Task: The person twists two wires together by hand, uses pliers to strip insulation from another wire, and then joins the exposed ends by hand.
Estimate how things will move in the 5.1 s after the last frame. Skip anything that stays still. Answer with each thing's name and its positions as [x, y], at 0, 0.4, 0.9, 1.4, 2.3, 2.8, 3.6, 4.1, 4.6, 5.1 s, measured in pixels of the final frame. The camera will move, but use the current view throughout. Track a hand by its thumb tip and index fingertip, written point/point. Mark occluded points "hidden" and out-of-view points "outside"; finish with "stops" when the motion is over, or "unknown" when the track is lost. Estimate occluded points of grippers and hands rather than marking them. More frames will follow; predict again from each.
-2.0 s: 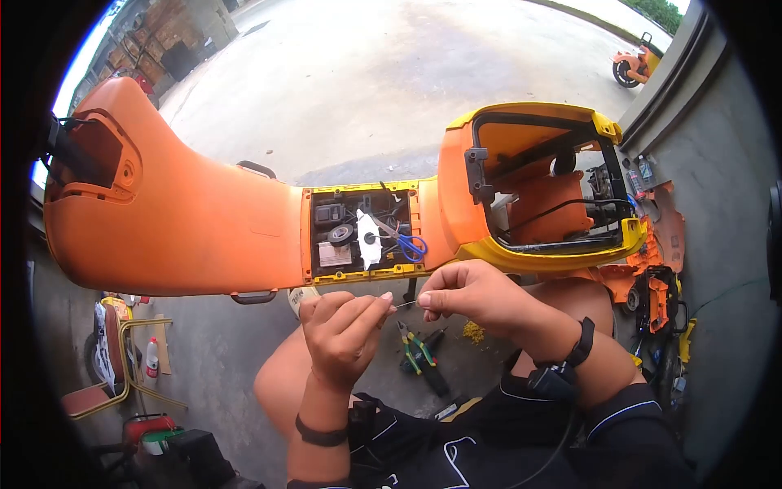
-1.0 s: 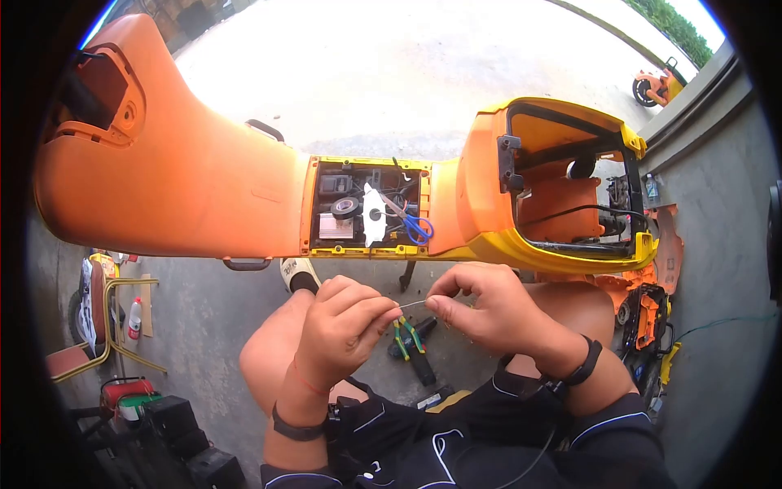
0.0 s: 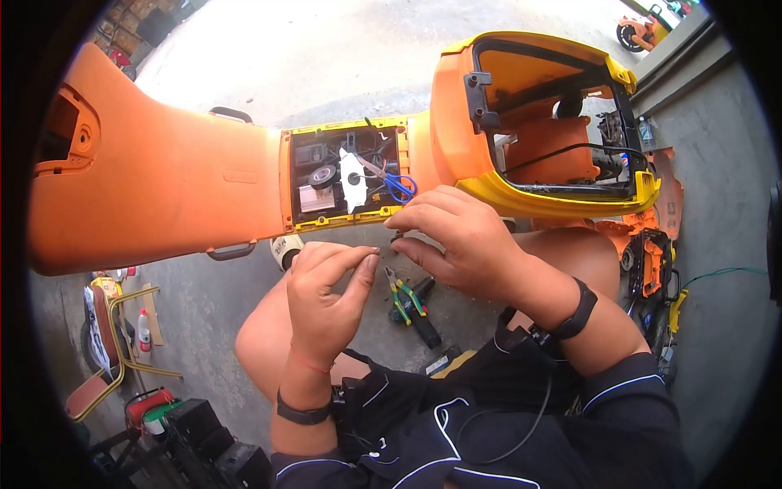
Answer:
short thin metal wire: [385, 248] [387, 245] [380, 248] [374, 251] [374, 241] [375, 242] [373, 248] [381, 271] [390, 293] [399, 314]
left hand: [375, 263]/[371, 254] [376, 260]/[374, 250] [383, 269]/[380, 256] [368, 256]/[364, 247] [373, 256]/[370, 239] [369, 251]/[364, 238] [369, 261]/[366, 249] [355, 291]/[354, 291] [369, 319]/[371, 319] [387, 331]/[385, 325]
right hand: [400, 245]/[401, 225] [401, 241]/[402, 229] [397, 250]/[404, 239] [382, 252]/[379, 244] [378, 246]/[372, 243] [385, 260]/[383, 240] [380, 262]/[379, 244] [389, 266]/[391, 257] [404, 292]/[410, 287] [413, 305]/[408, 302]

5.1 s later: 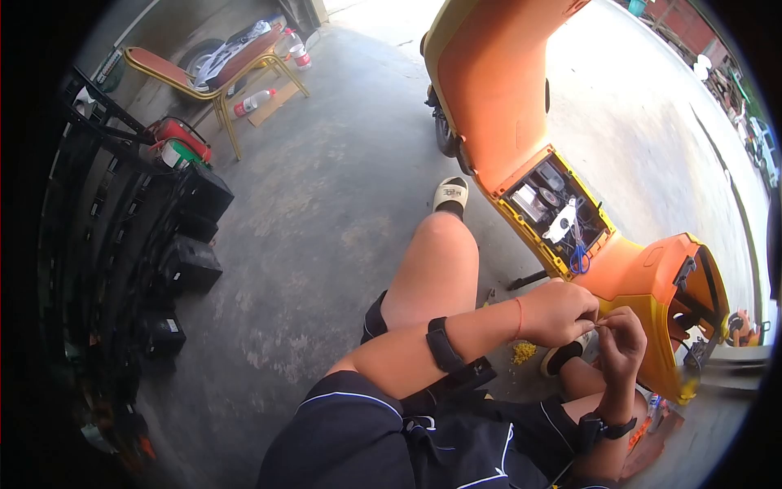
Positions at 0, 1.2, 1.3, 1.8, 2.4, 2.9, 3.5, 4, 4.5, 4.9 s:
short thin metal wire: [596, 324] [594, 322] [594, 322] [585, 312] [590, 313] [593, 314] [594, 311] [594, 309] [585, 315] [577, 319]
left hand: [587, 325]/[583, 322] [586, 318]/[584, 318] [585, 319]/[581, 318] [576, 321]/[572, 316] [580, 317]/[577, 317] [587, 313]/[581, 308] [571, 332]/[566, 332] [580, 306]/[581, 302] [578, 318]/[575, 316] [569, 319]/[565, 316]
right hand: [602, 327]/[605, 323] [600, 320]/[594, 325] [599, 325]/[595, 330] [587, 331]/[593, 317] [599, 320]/[595, 327] [598, 323]/[600, 324] [593, 338]/[592, 330] [599, 310]/[589, 323] [588, 321]/[591, 318] [586, 333]/[588, 322]

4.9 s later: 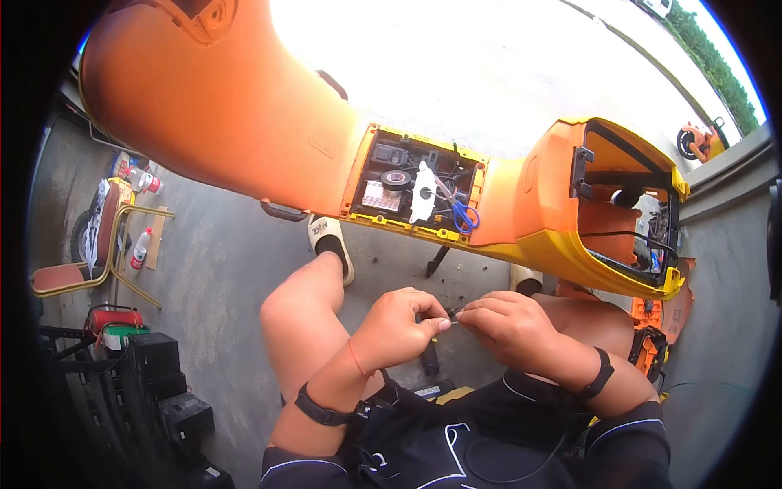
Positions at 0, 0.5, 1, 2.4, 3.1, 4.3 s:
left hand: [445, 324]/[441, 322] [443, 313]/[443, 311] [452, 317]/[452, 314] [455, 316]/[457, 310] [445, 309]/[446, 307] [441, 315]/[439, 312]
right hand: [474, 329]/[466, 319] [465, 318]/[466, 310] [475, 325]/[472, 313] [471, 322]/[475, 313] [463, 311]/[458, 324] [462, 315]/[463, 324]

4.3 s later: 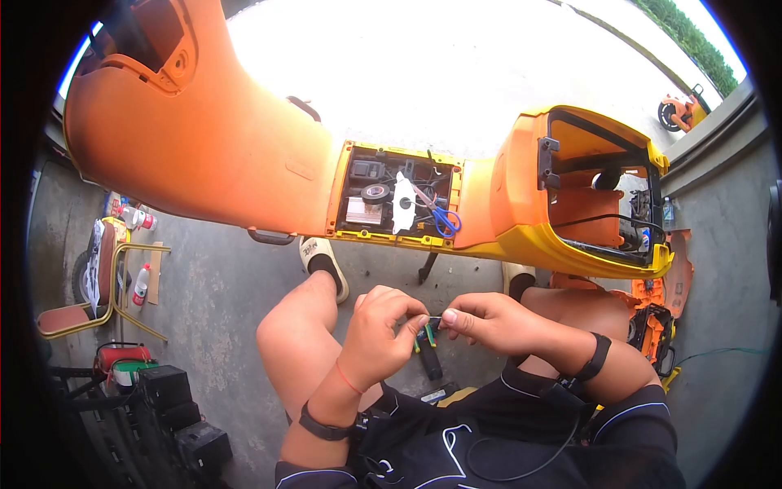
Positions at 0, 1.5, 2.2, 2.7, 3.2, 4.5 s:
short thin metal wire: [435, 317] [435, 311] [427, 304] [427, 292] [432, 294] [439, 299]
left hand: [421, 320]/[420, 317] [423, 316]/[419, 311] [415, 311]/[415, 308] [412, 310]/[410, 292] [416, 309]/[412, 299] [420, 311]/[418, 305]
right hand: [441, 318]/[446, 327] [445, 312]/[446, 313] [449, 306]/[442, 297] [452, 296]/[447, 285] [454, 299]/[452, 287] [461, 301]/[460, 291]

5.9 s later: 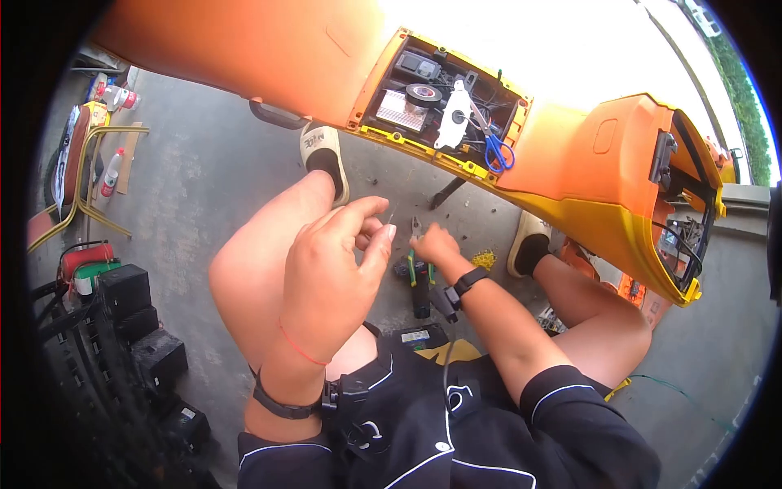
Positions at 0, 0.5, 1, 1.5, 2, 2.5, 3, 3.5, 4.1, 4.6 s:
short thin metal wire: [390, 220] [429, 234] [468, 247] [504, 260] [515, 262] hidden hidden hidden hidden hidden
green and yellow pliers: [419, 257] [425, 233] [541, 333] [542, 318] [550, 311] [546, 313] [547, 314] [543, 316] [545, 316] [504, 313]
left hand: [386, 232]/[381, 211] [403, 242]/[404, 234] [478, 272]/[471, 269] [498, 270]/[494, 269] [510, 272]/[504, 271] [503, 277]/[497, 278] [508, 278]/[499, 279] [507, 285]/[499, 281] [506, 281]/[500, 281] [479, 280]/[469, 275]
right hand: [408, 243]/[434, 230] [421, 253]/[425, 253] [522, 359]/[499, 335] [521, 371]/[503, 318] [528, 368]/[513, 312] [525, 365]/[514, 315] [520, 365]/[514, 306] [511, 352]/[516, 305] [501, 348]/[510, 314] [485, 347]/[479, 310]

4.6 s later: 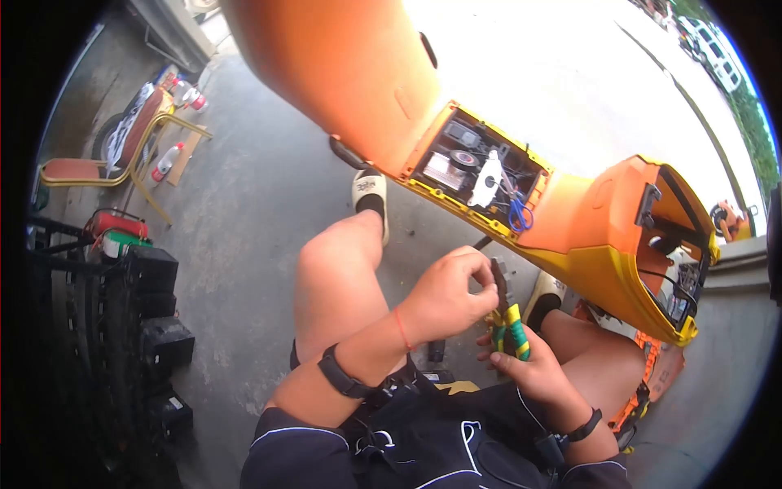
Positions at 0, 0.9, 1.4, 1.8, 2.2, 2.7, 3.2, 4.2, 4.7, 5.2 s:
short thin metal wire: hidden [498, 286] [500, 286] hidden hidden hidden hidden [510, 281] [517, 280] [516, 289]
left hand: [491, 292]/[484, 288] [492, 289]/[488, 288] [495, 289]/[490, 289] [498, 289]/[491, 287] [497, 290]/[490, 288] [499, 288]/[494, 289] [496, 281]/[491, 278] [505, 270]/[503, 266] [511, 268]/[504, 272] [512, 279]/[510, 271]
right hand: [492, 357]/[490, 328] [499, 367]/[491, 325] [501, 365]/[495, 323] [499, 362]/[496, 322] [498, 359]/[496, 324] [493, 345]/[493, 331] [507, 341]/[503, 328] [513, 377]/[495, 330] stops

